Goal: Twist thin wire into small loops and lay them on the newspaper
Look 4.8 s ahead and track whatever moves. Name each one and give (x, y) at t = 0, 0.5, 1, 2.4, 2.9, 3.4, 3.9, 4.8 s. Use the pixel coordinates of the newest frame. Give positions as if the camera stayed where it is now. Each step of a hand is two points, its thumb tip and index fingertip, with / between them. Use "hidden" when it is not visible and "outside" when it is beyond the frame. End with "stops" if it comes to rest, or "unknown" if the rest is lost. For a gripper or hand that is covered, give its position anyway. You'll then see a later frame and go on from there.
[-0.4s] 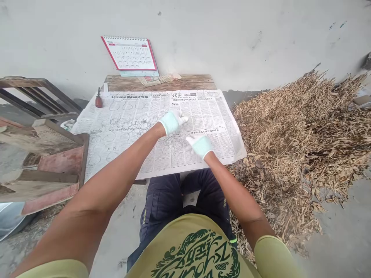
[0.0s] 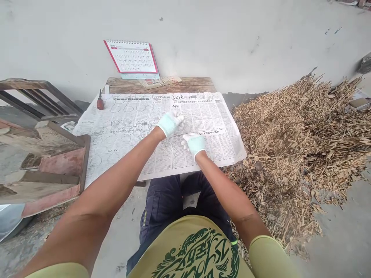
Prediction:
thin wire loop: (182, 130) (193, 131) (191, 134) (196, 148) (188, 151) (192, 157) (190, 165) (186, 179)
right hand: (179, 134)/(180, 142) (203, 133)/(206, 138) (203, 136)/(204, 138) (200, 144)/(199, 143) (199, 152)/(197, 159) (196, 156)/(192, 161) (196, 163)/(192, 164) (194, 165)/(192, 169)

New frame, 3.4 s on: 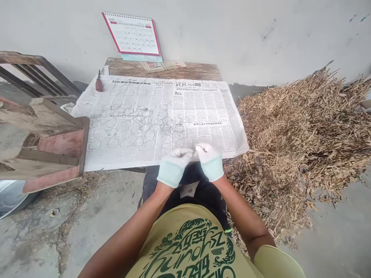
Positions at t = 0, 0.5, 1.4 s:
thin wire loop: (194, 147) (191, 155) (186, 168)
left hand: (193, 152)/(193, 151) (189, 153)/(189, 153) (188, 166)/(185, 170)
right hand: (197, 147)/(193, 150) (197, 153)/(192, 154) (194, 155)/(192, 159)

